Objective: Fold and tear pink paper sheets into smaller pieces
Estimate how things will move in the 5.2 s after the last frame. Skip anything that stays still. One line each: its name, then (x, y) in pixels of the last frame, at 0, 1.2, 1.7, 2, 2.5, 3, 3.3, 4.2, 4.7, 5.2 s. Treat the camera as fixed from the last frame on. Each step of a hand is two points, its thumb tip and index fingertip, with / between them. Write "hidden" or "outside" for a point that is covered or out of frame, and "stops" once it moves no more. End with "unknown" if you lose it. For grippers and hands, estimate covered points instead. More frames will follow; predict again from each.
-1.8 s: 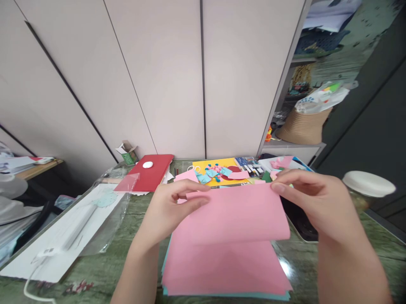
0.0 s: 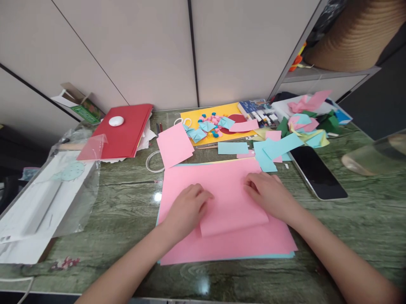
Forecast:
pink paper sheet: (232, 208) (227, 213) (231, 211) (230, 217) (230, 213) (231, 213) (233, 210) (232, 212) (230, 215) (232, 211)
left hand: (203, 203)/(211, 200) (217, 244)/(216, 206) (217, 244)/(221, 210) (216, 244)/(221, 211) unknown
right hand: (250, 186)/(249, 191) (231, 289)/(225, 242) (277, 272)/(275, 236) (247, 279)/(233, 241) (263, 259)/(242, 234) (286, 257)/(267, 231) (284, 256)/(267, 232) (281, 261)/(265, 233) (255, 262)/(232, 241) (295, 253)/(273, 230)

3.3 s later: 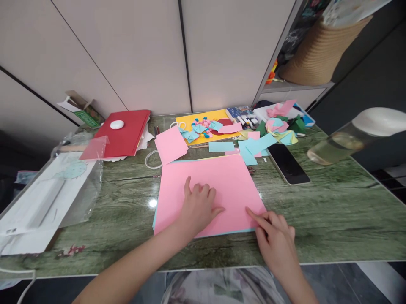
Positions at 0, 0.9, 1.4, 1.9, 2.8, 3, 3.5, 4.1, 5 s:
pink paper sheet: (221, 194) (219, 196) (218, 198) (220, 196) (221, 195) (220, 195) (221, 199) (222, 195) (218, 203)
left hand: (224, 207)/(211, 194) (201, 225)/(201, 194) (201, 224)/(201, 194) (202, 225)/(200, 195) (218, 216)/(219, 216) (207, 220)/(210, 213) (202, 222)/(205, 210) (201, 222)/(204, 212) (214, 229)/(215, 196)
right hand: (260, 226)/(248, 210) (257, 229)/(245, 210) (237, 231)/(219, 218) (268, 223)/(252, 209) (244, 224)/(232, 212) (245, 223)/(233, 212) (226, 236)/(210, 220) (270, 222)/(258, 208) (242, 214)/(232, 203)

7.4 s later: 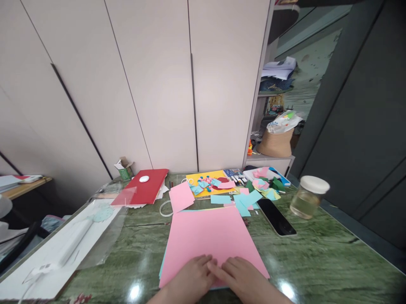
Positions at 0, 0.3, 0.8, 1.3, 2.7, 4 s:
pink paper sheet: (213, 257) (215, 251) (214, 213) (204, 206) (216, 208) (233, 202)
left hand: (213, 278)/(218, 270) (214, 253)/(216, 250) (211, 202)/(210, 208) (202, 196)/(202, 202) (211, 200)/(212, 201) (189, 189)/(190, 190)
right hand: (229, 277)/(211, 265) (229, 251)/(213, 239) (222, 202)/(211, 178) (235, 187)/(232, 181) (230, 199)/(232, 203) (247, 191)/(249, 195)

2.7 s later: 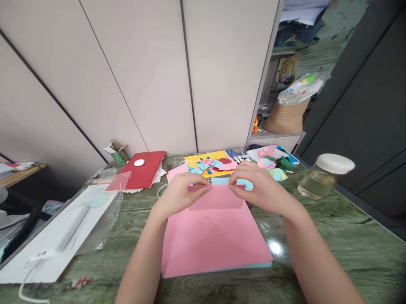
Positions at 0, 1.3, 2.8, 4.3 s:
pink paper sheet: (216, 198) (237, 190) (212, 196) (232, 184)
left hand: (209, 188)/(211, 189) (181, 175)/(183, 176) (206, 186)/(205, 192) (186, 180)/(188, 184)
right hand: (234, 186)/(236, 191) (256, 176)/(258, 181) (243, 183)/(240, 185) (254, 171)/(256, 174)

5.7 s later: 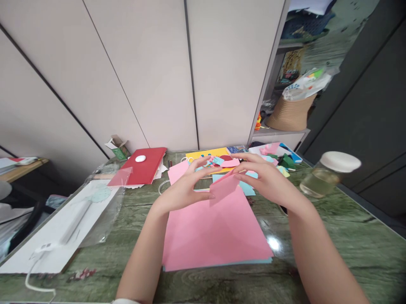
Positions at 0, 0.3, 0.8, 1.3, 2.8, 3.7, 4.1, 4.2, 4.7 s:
pink paper sheet: (225, 186) (226, 187) (229, 191) (223, 196) (222, 212) (224, 216) (225, 221) (225, 223) (226, 213)
left hand: (215, 196)/(224, 167) (219, 199)/(231, 180) (212, 186)/(217, 174) (211, 181)/(209, 184) (217, 189)/(222, 192) (217, 190)/(224, 194) (217, 190)/(224, 195) (218, 191)/(225, 195) (206, 188)/(200, 193)
right hand: (239, 175)/(233, 178) (238, 178)/(230, 182) (243, 175)/(236, 177) (239, 181)/(233, 177) (228, 189)/(226, 193) (230, 190)/(229, 196) (229, 190)/(229, 196) (229, 191)/(229, 196) (241, 179)/(241, 183)

